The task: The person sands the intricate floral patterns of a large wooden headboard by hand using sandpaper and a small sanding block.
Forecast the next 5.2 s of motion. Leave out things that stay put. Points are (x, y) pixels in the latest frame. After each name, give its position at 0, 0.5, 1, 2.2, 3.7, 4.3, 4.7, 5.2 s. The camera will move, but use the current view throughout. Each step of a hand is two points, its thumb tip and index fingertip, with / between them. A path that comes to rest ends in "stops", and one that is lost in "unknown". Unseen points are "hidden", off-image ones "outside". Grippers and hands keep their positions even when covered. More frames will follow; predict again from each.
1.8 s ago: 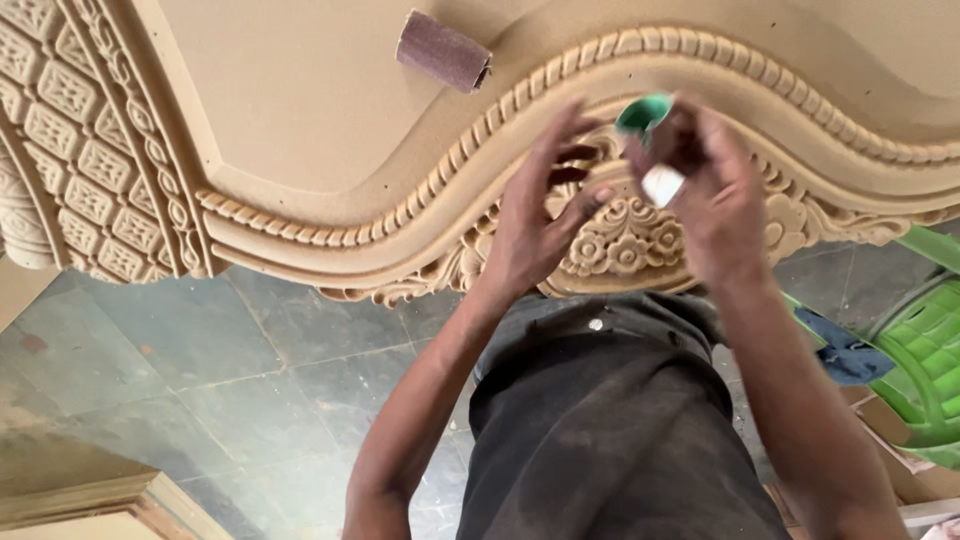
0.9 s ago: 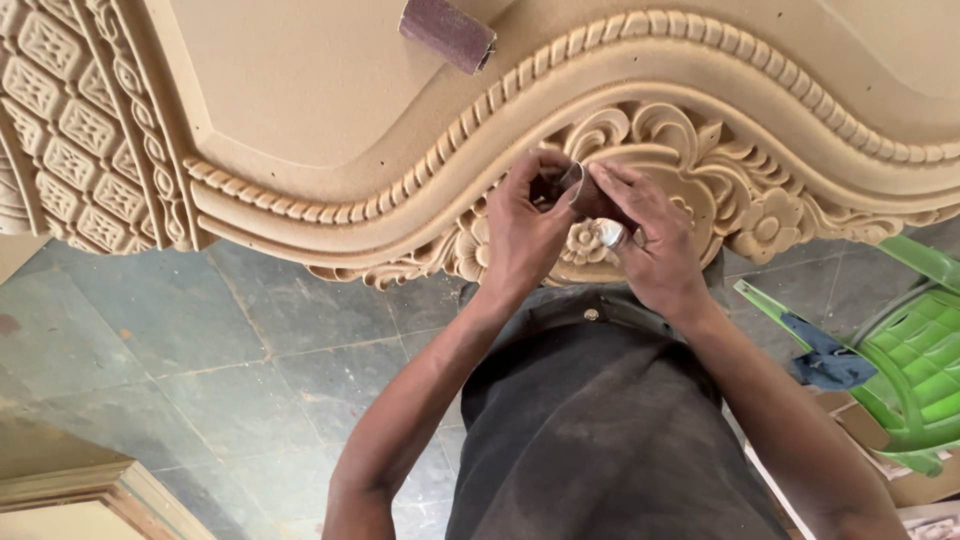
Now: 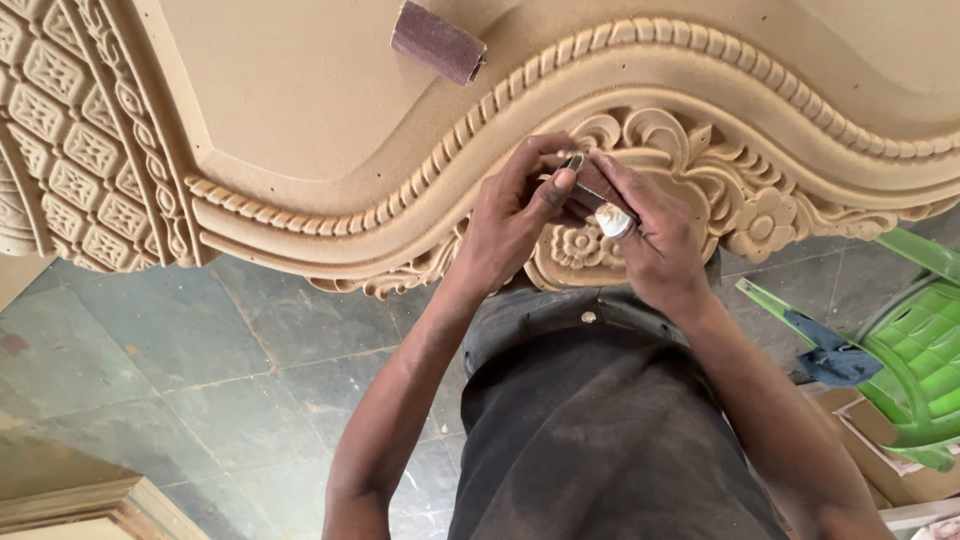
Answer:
folded maroon sandpaper with green backing: (595, 186) (586, 177) (579, 171) (592, 193) (593, 194) (603, 173) (595, 176) (599, 196)
left hand: (566, 173)/(579, 146) (577, 174)/(574, 128) (567, 163)/(582, 126) (613, 216)/(614, 154) (591, 211)/(558, 107) (598, 191)/(589, 152) (586, 189)/(582, 163) (570, 197)/(593, 167)
right hand: (601, 206)/(600, 148) (604, 204)/(597, 147) (604, 203)/(592, 149) (588, 237)/(597, 180) (605, 213)/(623, 181) (613, 191)/(613, 174) (606, 204)/(615, 157) (613, 217)/(619, 193)

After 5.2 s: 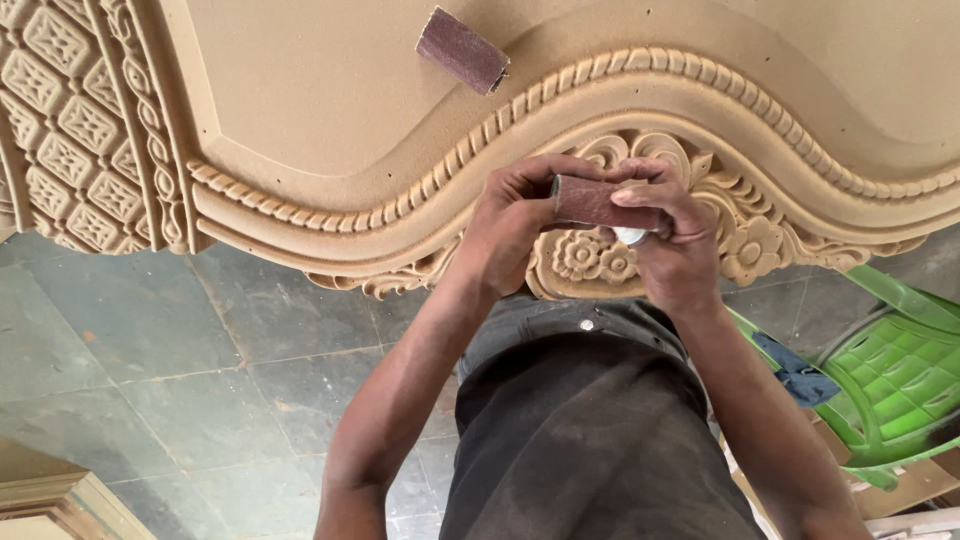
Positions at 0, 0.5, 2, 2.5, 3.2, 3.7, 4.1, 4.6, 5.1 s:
folded maroon sandpaper with green backing: (603, 202) (602, 188) (587, 200) (607, 188) (611, 232) (624, 193) (623, 201) (572, 207) (573, 195)
left hand: (574, 202)/(599, 174) (545, 157)/(588, 146) (599, 209)/(599, 178) (607, 209)/(599, 173) (601, 256)/(603, 232) (484, 193)/(476, 152) (481, 186)/(475, 146) stops
right hand: (614, 225)/(624, 200) (614, 208)/(633, 176) (604, 210)/(598, 190) (631, 202)/(627, 178) (609, 241)/(609, 227) (628, 196)/(624, 188) (627, 193)/(620, 191) (587, 201)/(577, 204) (608, 192)/(589, 192)

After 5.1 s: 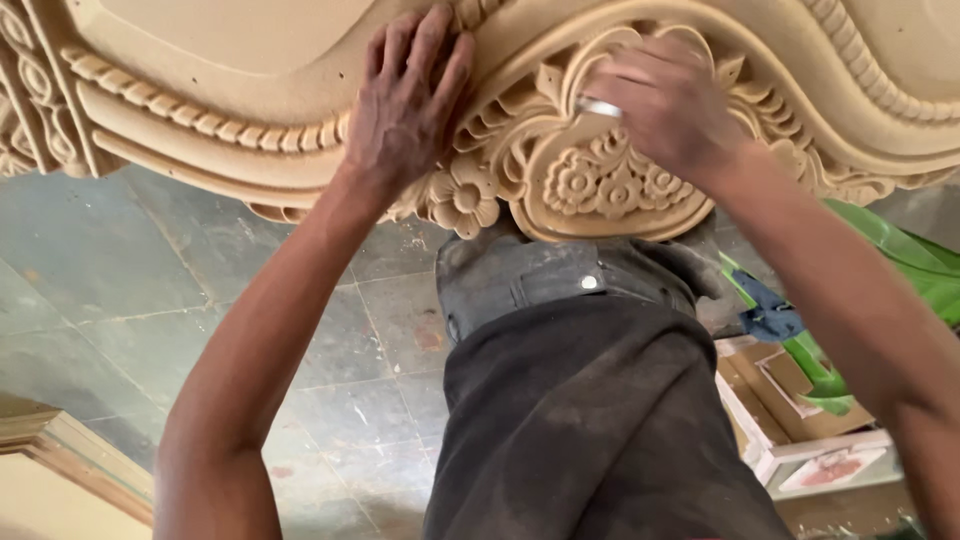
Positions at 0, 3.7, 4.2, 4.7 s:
folded maroon sandpaper with green backing: (590, 100) (773, 138) (779, 163) (731, 172)
right hand: (634, 95)/(610, 96) (758, 141)/(765, 138) (749, 168)/(762, 170) (725, 169)/(739, 173)

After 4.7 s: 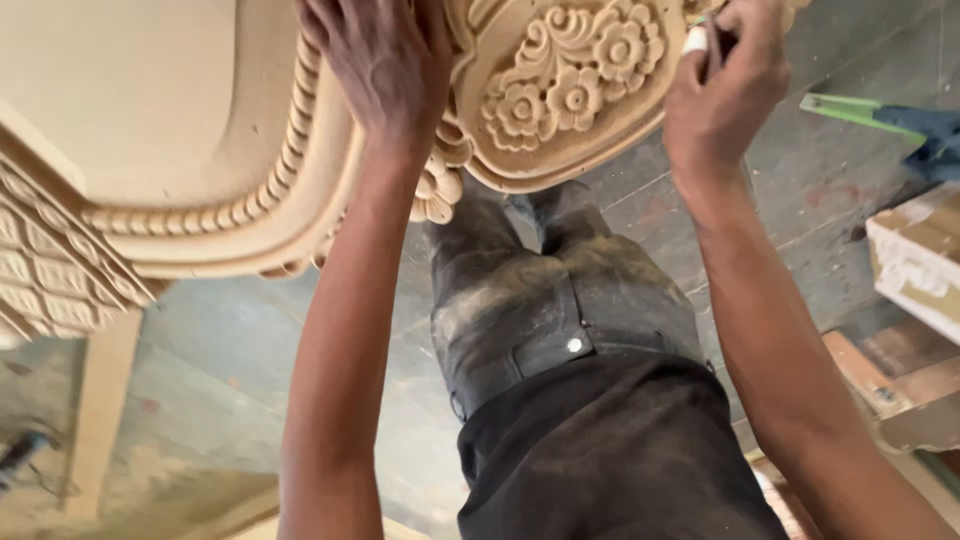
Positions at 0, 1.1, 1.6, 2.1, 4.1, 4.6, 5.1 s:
folded maroon sandpaper with green backing: (717, 42) (631, 144) hidden hidden (557, 178) (522, 139) (637, 73)
left hand: outside outside (443, 17)/outside (448, 22)/outside (393, 114)/(372, 115) unknown
right hand: (710, 42)/(725, 39) (631, 137)/(626, 150) (595, 143)/(606, 143) (609, 140)/(609, 147) (559, 175)/(552, 168) (513, 132)/(510, 130) (631, 82)/(635, 78)

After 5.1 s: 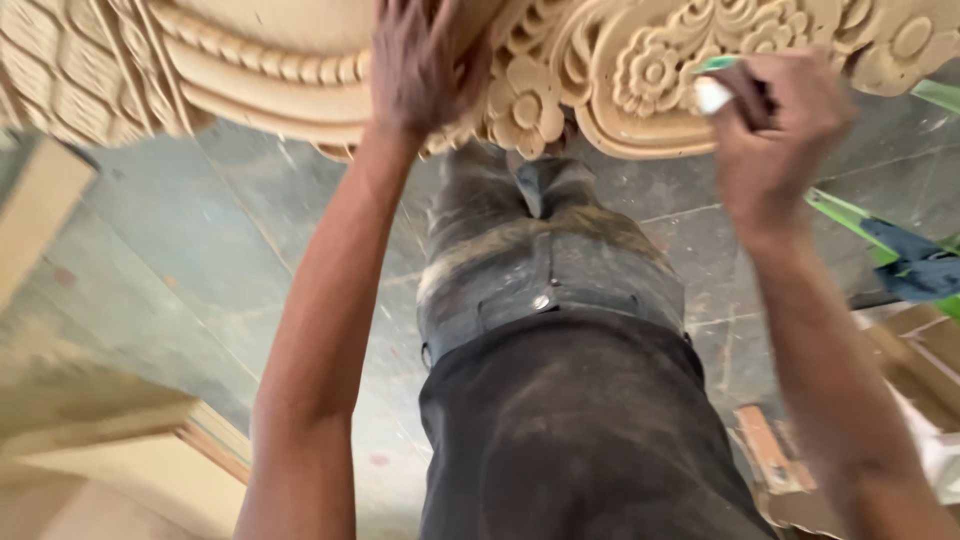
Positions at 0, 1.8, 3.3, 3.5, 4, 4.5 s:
left hand: (487, 31)/outside (606, 136)/(650, 126) (622, 118)/(657, 99) (677, 12)/outside (625, 104)/(652, 105) (642, 112)/(661, 120)
right hand: (729, 92)/(739, 88) (814, 83)/(880, 19) unknown

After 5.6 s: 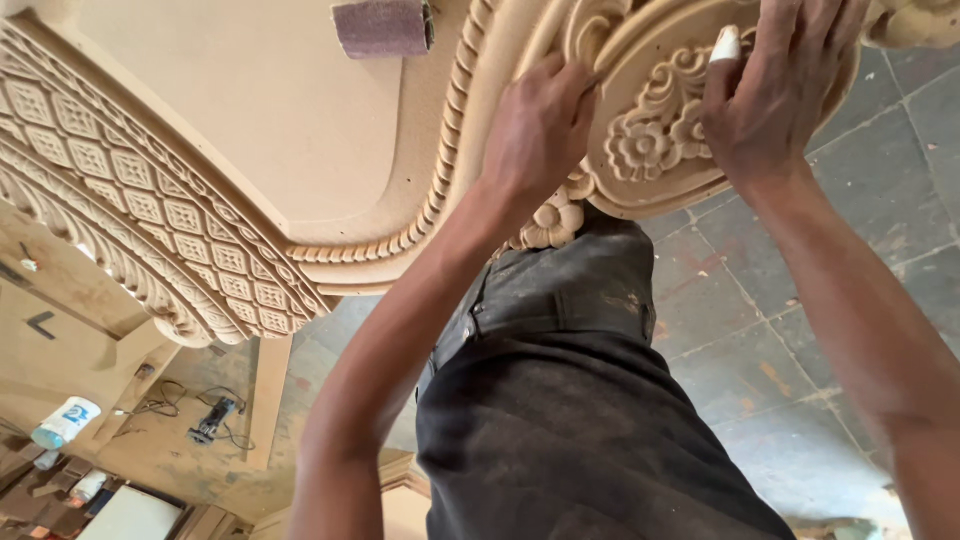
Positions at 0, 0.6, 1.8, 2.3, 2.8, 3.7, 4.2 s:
folded maroon sandpaper with green backing: (590, 83) (564, 47) hidden hidden hidden hidden (542, 18)
left hand: (590, 91)/(581, 94) (567, 53)/(556, 48) (551, 33)/(552, 45) (563, 23)/(561, 6) (576, 38)/(578, 53) outside (549, 34)/(540, 56)

